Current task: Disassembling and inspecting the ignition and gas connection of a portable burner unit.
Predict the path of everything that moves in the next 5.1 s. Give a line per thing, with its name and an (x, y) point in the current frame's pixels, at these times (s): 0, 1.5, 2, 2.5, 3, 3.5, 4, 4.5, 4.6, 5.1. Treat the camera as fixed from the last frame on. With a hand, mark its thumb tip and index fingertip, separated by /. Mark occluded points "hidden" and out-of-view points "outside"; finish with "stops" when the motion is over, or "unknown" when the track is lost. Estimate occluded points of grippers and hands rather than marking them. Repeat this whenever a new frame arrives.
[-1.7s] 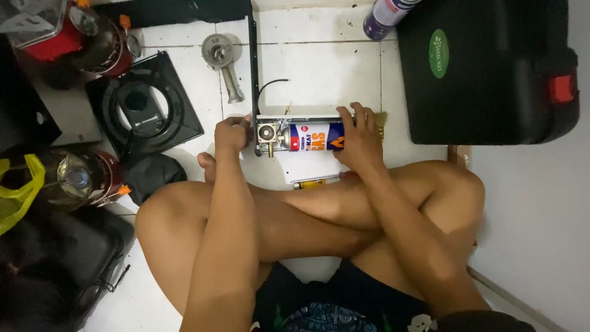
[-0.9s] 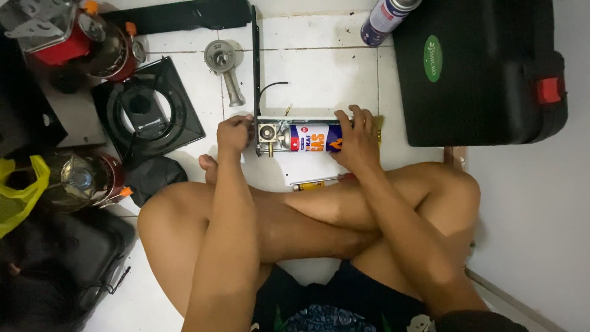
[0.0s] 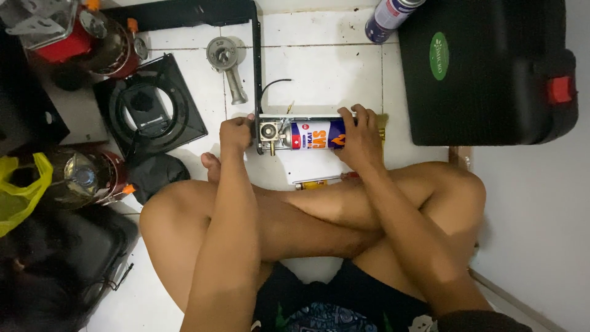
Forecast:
butane gas canister: (323, 136) (311, 130) (321, 132) (323, 128) (325, 100) (334, 87) hidden hidden hidden (362, 109)
metal stove frame with black front panel: (274, 124) (274, 121) (282, 127) (284, 136) (281, 124) (286, 110) (307, 70) (310, 72) (309, 73) (279, 118)
left hand: (251, 117)/(249, 121) (247, 105)/(255, 122) (254, 96)/(262, 117) (274, 111)/(268, 114) (269, 104)/(264, 116) (267, 98)/(278, 110) (297, 87)/(301, 88) (295, 89)/(296, 83) (296, 89)/(295, 82) (262, 100)/(260, 111)
right hand: (337, 148)/(341, 111) (322, 143)/(309, 108) (333, 145)/(322, 113) (335, 139)/(321, 110) (335, 117)/(339, 72) (332, 126)/(334, 81) (325, 115)/(333, 91) (319, 132)/(331, 92) (318, 132)/(330, 96) (309, 123)/(311, 104)

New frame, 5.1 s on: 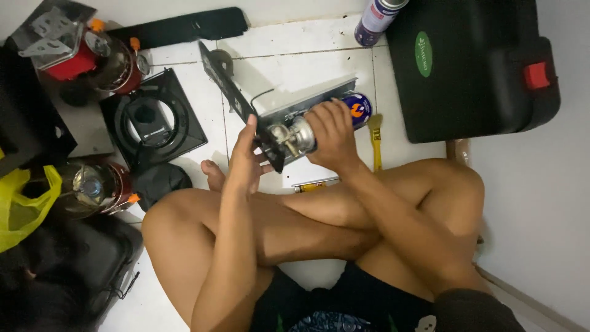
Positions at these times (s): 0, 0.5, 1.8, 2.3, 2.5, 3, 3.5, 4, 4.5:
butane gas canister: (348, 114) (314, 124) (375, 73) (372, 64) stops
metal stove frame with black front panel: (273, 127) (272, 124) (270, 107) (271, 102) (274, 103) (315, 109) (333, 114) (334, 121) (332, 116)
metal burner body with tube: (227, 74) (227, 74) (227, 74) (227, 74) (227, 74) (227, 74) (227, 74) (212, 68) (202, 66)
round metal burner cap: (222, 61) (222, 61) (222, 61) (222, 61) (222, 61) (222, 61) (222, 61) (213, 51) (211, 49)
left hand: (252, 111)/(256, 122) (275, 129)/(247, 118) (235, 124)/(201, 105) (238, 125)/(208, 112) (243, 129)/(218, 122) (260, 123)/(251, 98) (249, 109)/(221, 112) (204, 93)/(202, 95) (193, 92)/(190, 86)
right hand: (302, 131)/(303, 112) (300, 151)/(300, 118) (365, 84)/(396, 58) (307, 127)/(303, 110) (285, 123)/(282, 121) (331, 106)/(329, 108) (341, 96)/(340, 103) (342, 102)/(342, 108) (337, 98)/(338, 100)

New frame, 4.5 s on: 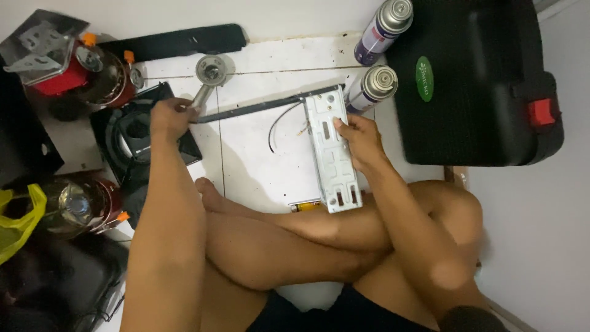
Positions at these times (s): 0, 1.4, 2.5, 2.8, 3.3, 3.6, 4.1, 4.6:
metal stove frame with black front panel: (330, 138) (316, 127) stops
metal burner body with tube: (204, 89) (181, 80) (166, 150) (202, 148) (201, 146) (192, 146) (163, 163) (142, 144)
round metal burner cap: (212, 70) (186, 51) (171, 119) (213, 126) (209, 125) (204, 120) (190, 127) (171, 116)
red-handled screwdriver: (311, 200) (311, 200) (311, 200) hidden hidden hidden (285, 206) (276, 216)
left hand: (191, 110)/(189, 104) (196, 94)/(185, 87) (201, 119)/(204, 123) (226, 132)/(216, 128) (234, 133)/(227, 128) (232, 128)/(227, 121) (232, 124)/(225, 126) (211, 120)/(212, 136)
right hand: (336, 121)/(336, 123) (356, 190)/(358, 182) (367, 190)/(375, 186) (291, 200)/(293, 195) (304, 199)/(299, 195) (295, 192)/(293, 189) (278, 169)/(270, 173) (266, 217)/(263, 210)

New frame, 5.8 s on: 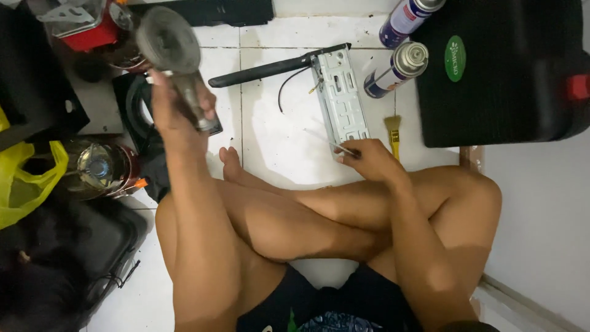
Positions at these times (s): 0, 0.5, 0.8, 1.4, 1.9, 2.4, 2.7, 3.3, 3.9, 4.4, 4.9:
metal burner body with tube: (184, 81) (181, 92) (186, 130) (254, 139) (270, 144) (269, 149) (267, 147) (267, 148) (267, 145) (269, 140) (264, 154)
round metal burner cap: (171, 41) (166, 53) (172, 97) (265, 122) (282, 125) (284, 130) (282, 127) (282, 128) (282, 131) (282, 132) (272, 151)
red-handled screwdriver: (343, 148) (368, 138) (396, 116) (337, 152) (324, 156) (318, 160) (317, 161) (320, 160) (319, 160) (318, 161) (306, 174)
left hand: (139, 70)/(192, 87) (150, 91)/(187, 71) (145, 130)/(193, 141) (259, 140)/(258, 128) (271, 116)/(276, 115) (267, 116)/(276, 119) (265, 114)/(274, 121) (266, 116)/(271, 125) (268, 121)/(271, 127) (273, 125)/(272, 126) (271, 139)/(260, 146)
right hand: (341, 160)/(339, 152) (362, 150)/(362, 146) (382, 136)/(380, 131) (345, 170)/(340, 153) (332, 164)/(324, 161) (330, 168)/(319, 165) (329, 170)/(319, 166) (332, 169)/(322, 164) (332, 170)/(322, 167) (326, 164)/(331, 172) (314, 179)/(324, 186)

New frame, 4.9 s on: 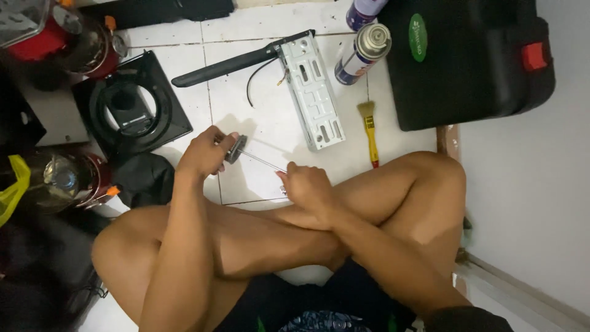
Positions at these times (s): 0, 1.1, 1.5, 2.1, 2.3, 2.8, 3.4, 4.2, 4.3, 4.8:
metal burner body with tube: (228, 152) (224, 150) (224, 149) (220, 151) (218, 146) (219, 132) (143, 24) (165, 28) (167, 28) (161, 40)
round metal burner cap: (237, 148) (236, 144) (235, 142) (233, 137) (229, 133) (231, 114) (185, 16) (189, 34) stops
red-handled screwdriver: (276, 169) (276, 162) (278, 162) (286, 149) (287, 148) (286, 145) stops
left hand: (233, 136)/(225, 144) (229, 131)/(227, 138) (240, 138)/(226, 137) (235, 130)/(222, 132) (229, 127)/(218, 128) (222, 106)/(225, 116) outside/(132, 5) (144, 12)/(145, 23) (148, 14)/(150, 24) (139, 17)/(138, 29)
right hand: (282, 174)/(294, 180) (281, 170)/(288, 162) (280, 174)/(288, 165) (294, 162)/(298, 157) (289, 165)/(298, 157) (224, 134)/(227, 88) (186, 36)/outside (271, 40)/(275, 22) (290, 61)/(304, 27) (320, 102)/(341, 64)

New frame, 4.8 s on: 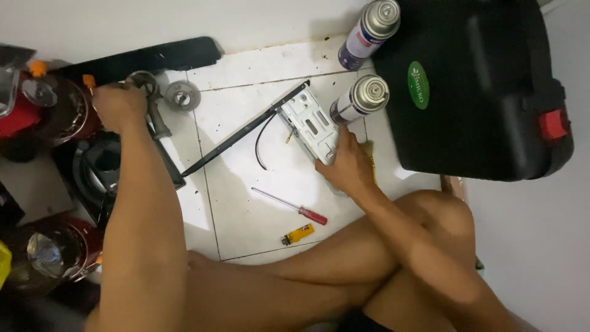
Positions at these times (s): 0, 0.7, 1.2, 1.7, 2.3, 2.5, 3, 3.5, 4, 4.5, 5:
metal stove frame with black front panel: (309, 127) (279, 125) (248, 173) (257, 174) (273, 162) (282, 163) (283, 162) (285, 162) (263, 151) (266, 153) (244, 160)
metal burner body with tube: (150, 101) (144, 112) stops
left hand: (127, 83)/(126, 93) (248, 191)/(239, 169) (231, 198)/(224, 150) (238, 237)/(205, 143) (259, 216)/(230, 164) (264, 217)/(238, 165) (277, 234)/(269, 185) (272, 242)/(270, 191) (276, 215)/(264, 185) (251, 171)/(221, 147) (227, 159)/(220, 142)
right hand: (320, 163)/(340, 124) (298, 170)/(317, 132) (270, 214)/(279, 177) (333, 163)/(305, 170) (342, 178)/(346, 155) (351, 178)/(364, 143) (334, 161)/(338, 137) (333, 156)/(329, 136) (343, 147)/(318, 138) (311, 187)/(312, 188) (311, 215)/(314, 197)

